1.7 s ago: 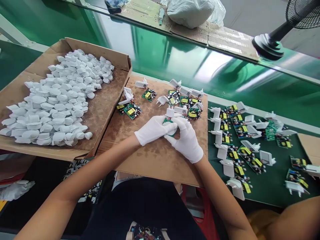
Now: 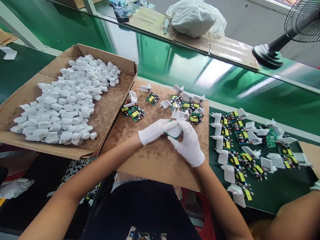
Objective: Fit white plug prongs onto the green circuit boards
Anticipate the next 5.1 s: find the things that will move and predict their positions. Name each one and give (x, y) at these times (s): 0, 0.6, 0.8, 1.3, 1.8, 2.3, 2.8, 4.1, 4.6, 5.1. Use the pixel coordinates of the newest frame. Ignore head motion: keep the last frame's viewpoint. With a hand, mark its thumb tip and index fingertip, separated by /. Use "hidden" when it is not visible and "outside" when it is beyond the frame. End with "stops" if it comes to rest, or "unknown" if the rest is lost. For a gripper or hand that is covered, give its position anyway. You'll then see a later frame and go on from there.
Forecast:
left hand: (180, 123)/(178, 129) (179, 125)/(176, 132) (179, 126)/(177, 130) (179, 125)/(176, 131) (179, 126)/(175, 131) (178, 128)/(171, 133) stops

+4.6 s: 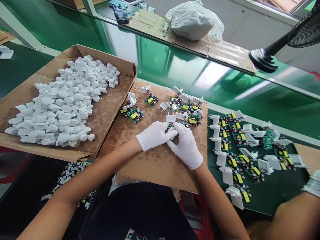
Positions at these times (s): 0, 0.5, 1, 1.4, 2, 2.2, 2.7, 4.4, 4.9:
green circuit board with white plug: (172, 131) (171, 131) (171, 131) (171, 131) (174, 133) (175, 133) (174, 133) (114, 140) (140, 124)
left hand: (177, 132)/(170, 135) (176, 132)/(169, 135) (176, 133)/(169, 135) (176, 133)/(168, 136) (179, 128)/(180, 131) (179, 126)/(182, 130) (182, 127)/(181, 130) unknown
right hand: (167, 139)/(173, 123) (167, 139)/(173, 122) (168, 139)/(173, 123) (167, 139)/(172, 123) (168, 138)/(175, 123) (167, 139)/(177, 122) (166, 139)/(176, 122) (106, 141)/(95, 136) (72, 136)/(78, 132)

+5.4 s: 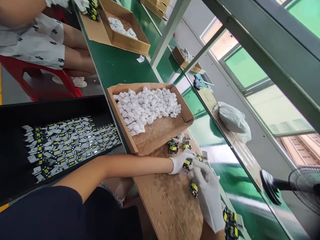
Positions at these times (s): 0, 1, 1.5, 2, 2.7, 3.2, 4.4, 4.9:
green circuit board with white plug: (188, 163) (190, 165) (189, 165) (191, 167) (197, 193) (193, 197) (197, 201) (195, 200)
small white plastic piece: (160, 153) (194, 197) (194, 197) (190, 195) (208, 200) hidden hidden hidden
left hand: (195, 155)/(198, 160) (194, 160)/(197, 163) (194, 158)/(196, 161) (196, 161)/(199, 165) (201, 181)/(205, 194) (200, 182)/(205, 199) (208, 199)/(202, 201) (212, 199)/(209, 204)
right hand: (193, 167)/(192, 161) (203, 200)/(206, 193) (200, 198)/(202, 192) (187, 195)/(187, 188) (205, 202)/(210, 196) (182, 197)/(200, 189) (187, 196)/(203, 188) (186, 196)/(207, 192)

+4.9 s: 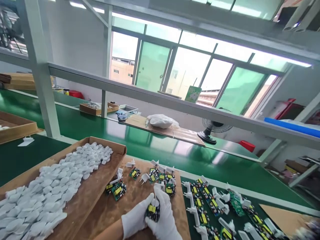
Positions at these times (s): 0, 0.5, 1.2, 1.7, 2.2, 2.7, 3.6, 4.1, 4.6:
green circuit board with white plug: (153, 211) (153, 215) (151, 218) (147, 219) (148, 217) (148, 219) (150, 218) (153, 216) (160, 198)
small white plastic piece: hidden hidden hidden hidden hidden hidden (152, 209) (154, 206) (161, 189)
left hand: (155, 195)/(164, 199) (159, 203)/(164, 204) (157, 215)/(157, 216) (158, 207)/(161, 209) unknown
right hand: (152, 217)/(156, 192) (151, 224)/(152, 199) (150, 222)/(151, 200) (147, 216)/(150, 196) (145, 220)/(151, 196) (146, 223)/(151, 198) (144, 231)/(151, 201) (146, 227)/(153, 201) (153, 206)/(160, 185)

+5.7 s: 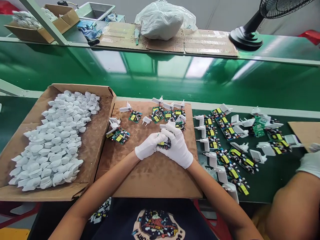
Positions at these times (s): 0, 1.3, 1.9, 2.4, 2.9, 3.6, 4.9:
green circuit board with white plug: (165, 143) (164, 143) (164, 145) (164, 143) (164, 143) (169, 96) (137, 91)
green circuit board with white plug: hidden hidden hidden hidden hidden (167, 132) (169, 125)
left hand: (167, 136)/(167, 140) (167, 132)/(171, 134) (166, 133)/(166, 138) (159, 128)/(171, 130) (163, 129)/(173, 129) (164, 128)/(173, 142) (153, 123)/(164, 135)
right hand: (159, 146)/(162, 130) (159, 146)/(163, 129) (159, 147)/(162, 132) (158, 148)/(161, 132) (161, 146)/(168, 126) (169, 102)/(169, 86) unknown

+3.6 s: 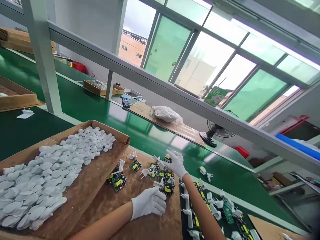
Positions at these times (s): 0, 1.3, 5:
green circuit board with white plug: (169, 159) (111, 130) (111, 130)
green circuit board with white plug: (161, 187) (165, 181) hidden
left hand: (160, 183)/(165, 200) (154, 175)/(160, 189) unknown

